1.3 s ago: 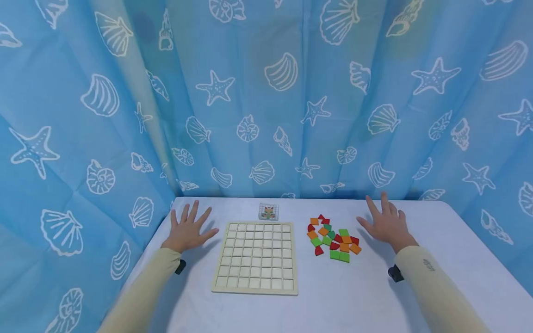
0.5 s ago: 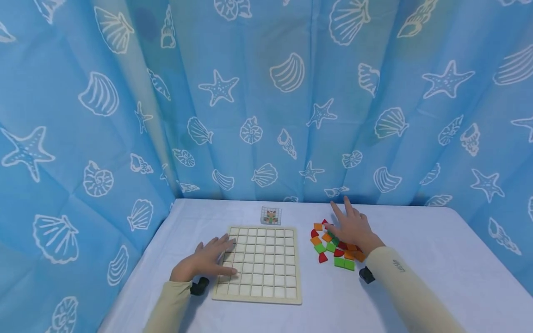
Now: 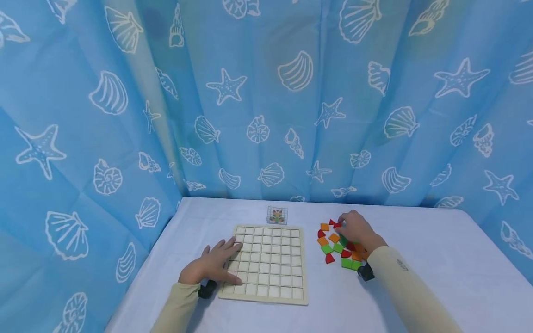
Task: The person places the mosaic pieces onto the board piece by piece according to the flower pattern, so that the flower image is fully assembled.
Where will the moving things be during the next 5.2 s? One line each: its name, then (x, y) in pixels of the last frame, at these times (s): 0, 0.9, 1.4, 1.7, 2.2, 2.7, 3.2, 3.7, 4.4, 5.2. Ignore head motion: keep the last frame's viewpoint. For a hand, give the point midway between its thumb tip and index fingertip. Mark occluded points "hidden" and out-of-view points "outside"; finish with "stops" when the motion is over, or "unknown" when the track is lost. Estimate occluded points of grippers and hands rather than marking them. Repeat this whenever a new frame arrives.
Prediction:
red quarter-circle tile: (337, 226) (328, 216) (278, 234) (275, 240) stops
right hand: (338, 226) (327, 217) (282, 230) (278, 235) (278, 237) (290, 229) (320, 222) (333, 219) stops

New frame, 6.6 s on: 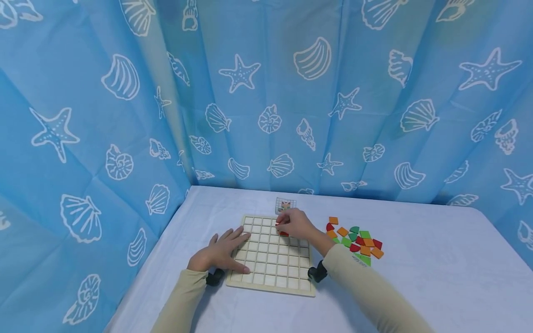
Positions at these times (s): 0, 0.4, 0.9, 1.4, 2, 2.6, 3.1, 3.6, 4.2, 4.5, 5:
right hand: (280, 224) (278, 226) (276, 228) (276, 227) (277, 224) (307, 216) (330, 216) (335, 223) (330, 225) (327, 225) (324, 224)

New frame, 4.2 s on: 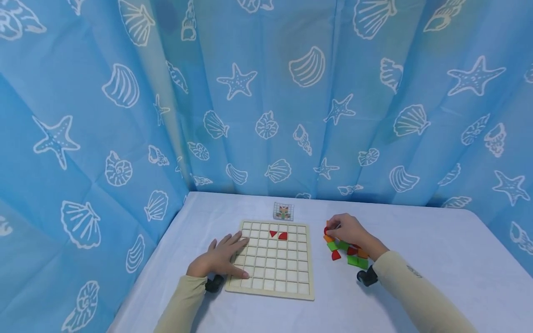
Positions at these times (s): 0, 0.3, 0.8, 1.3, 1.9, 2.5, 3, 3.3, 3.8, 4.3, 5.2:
red quarter-circle tile: (327, 230) (324, 230) (322, 229) (321, 228) (318, 228) (306, 221) (298, 220) (295, 222) (294, 220) (288, 220) (264, 229)
right hand: (327, 228) (324, 228) (321, 227) (320, 227) (318, 228) (306, 219) (299, 220) (296, 221) (293, 217) (288, 219) (268, 226)

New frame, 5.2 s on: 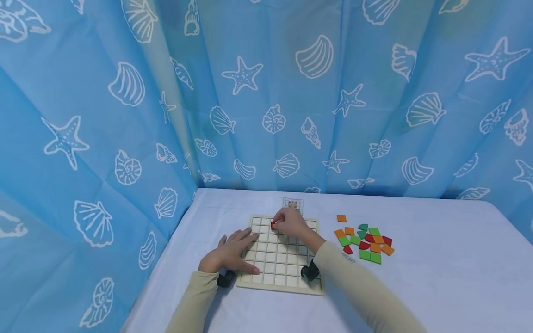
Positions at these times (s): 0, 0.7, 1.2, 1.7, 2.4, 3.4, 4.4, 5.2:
right hand: (277, 221) (277, 224) (280, 221) (284, 225) (287, 220) (353, 212) (338, 215) (339, 215)

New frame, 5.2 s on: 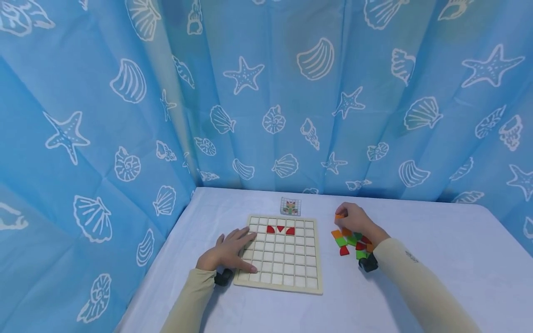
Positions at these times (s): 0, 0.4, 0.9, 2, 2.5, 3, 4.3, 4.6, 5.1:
orange square tile: (339, 217) (335, 206) (293, 216) (270, 235) stops
right hand: (336, 216) (332, 206) (294, 212) (274, 230) (273, 233) (273, 234) (328, 224) (337, 220) (336, 227)

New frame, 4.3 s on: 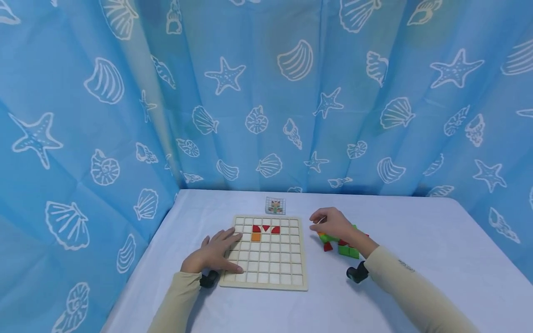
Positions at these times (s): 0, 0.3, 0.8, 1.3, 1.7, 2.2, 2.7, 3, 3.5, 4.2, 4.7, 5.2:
orange square tile: (321, 233) (321, 233) (320, 230) (319, 226) (322, 221) (324, 215) (308, 212) (291, 215) (275, 223) (266, 234) stops
right hand: (312, 221) (321, 217) (320, 224) (319, 224) (320, 220) (323, 213) (307, 209) (291, 212) (275, 221) (268, 230) (268, 231) (262, 229)

